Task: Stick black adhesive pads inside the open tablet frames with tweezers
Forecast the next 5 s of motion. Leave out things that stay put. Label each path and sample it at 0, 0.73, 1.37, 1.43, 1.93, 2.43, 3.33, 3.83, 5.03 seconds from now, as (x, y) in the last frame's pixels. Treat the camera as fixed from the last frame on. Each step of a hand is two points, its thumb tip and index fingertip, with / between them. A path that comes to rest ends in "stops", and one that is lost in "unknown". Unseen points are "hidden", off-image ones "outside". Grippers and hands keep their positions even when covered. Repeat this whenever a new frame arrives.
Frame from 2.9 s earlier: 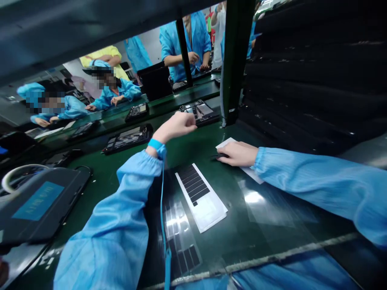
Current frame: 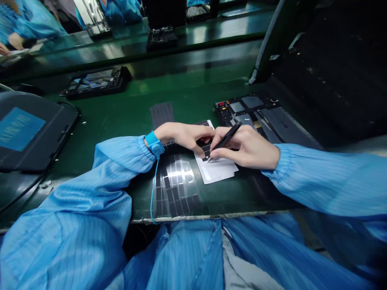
black tweezers: (224, 141) (249, 122) (282, 120) (280, 120) (279, 119) (278, 129) (285, 113) (283, 113) (179, 133)
small black adhesive pad: (206, 160) (223, 151) (240, 139) (240, 139) (240, 139) hidden hidden hidden hidden
left hand: (204, 159)/(212, 151) (207, 157)/(216, 144) (224, 145)/(234, 138) (224, 146)/(234, 138) (222, 146)/(236, 142) (219, 146)/(234, 143) (224, 148)/(234, 149) (218, 145)/(234, 146) (168, 153)/(176, 149)
right hand: (208, 153)/(214, 153) (225, 137)/(235, 138) (250, 124)/(263, 134) (249, 125)/(262, 134) (248, 128)/(262, 134) (247, 133)/(258, 139) (251, 120)/(267, 126) (250, 120)/(265, 126) (164, 145)/(173, 143)

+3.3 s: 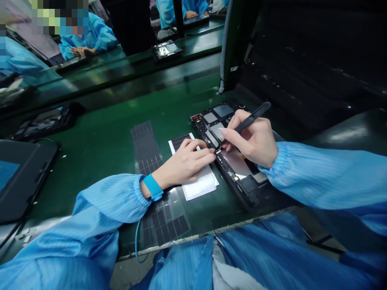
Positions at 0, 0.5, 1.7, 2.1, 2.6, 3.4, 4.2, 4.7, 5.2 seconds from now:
open tablet frame in black tray: (237, 154) (237, 154) (237, 154) (237, 154) (237, 154) (237, 154) (237, 154) (235, 151) (245, 135)
black tweezers: (244, 125) (243, 125) (156, 155) (216, 98) (214, 120) (214, 118) (216, 115) hidden hidden
small black adhesive pad: hidden hidden (149, 179) (212, 142) (214, 144) (214, 147) hidden hidden hidden
left hand: (203, 161)/(213, 161) (197, 159)/(211, 158) (151, 175)/(159, 170) (170, 148)/(165, 148) (198, 161)/(197, 162) (204, 169)/(207, 173) (213, 187)/(222, 186) (219, 143)/(197, 157) (227, 116)/(200, 121)
right hand: (217, 134)/(233, 138) (217, 134)/(232, 138) (143, 171)/(152, 166) (194, 108)/(207, 118) (205, 124)/(212, 130) (204, 125)/(210, 129) (205, 119)/(211, 125) (241, 111)/(251, 115) unknown

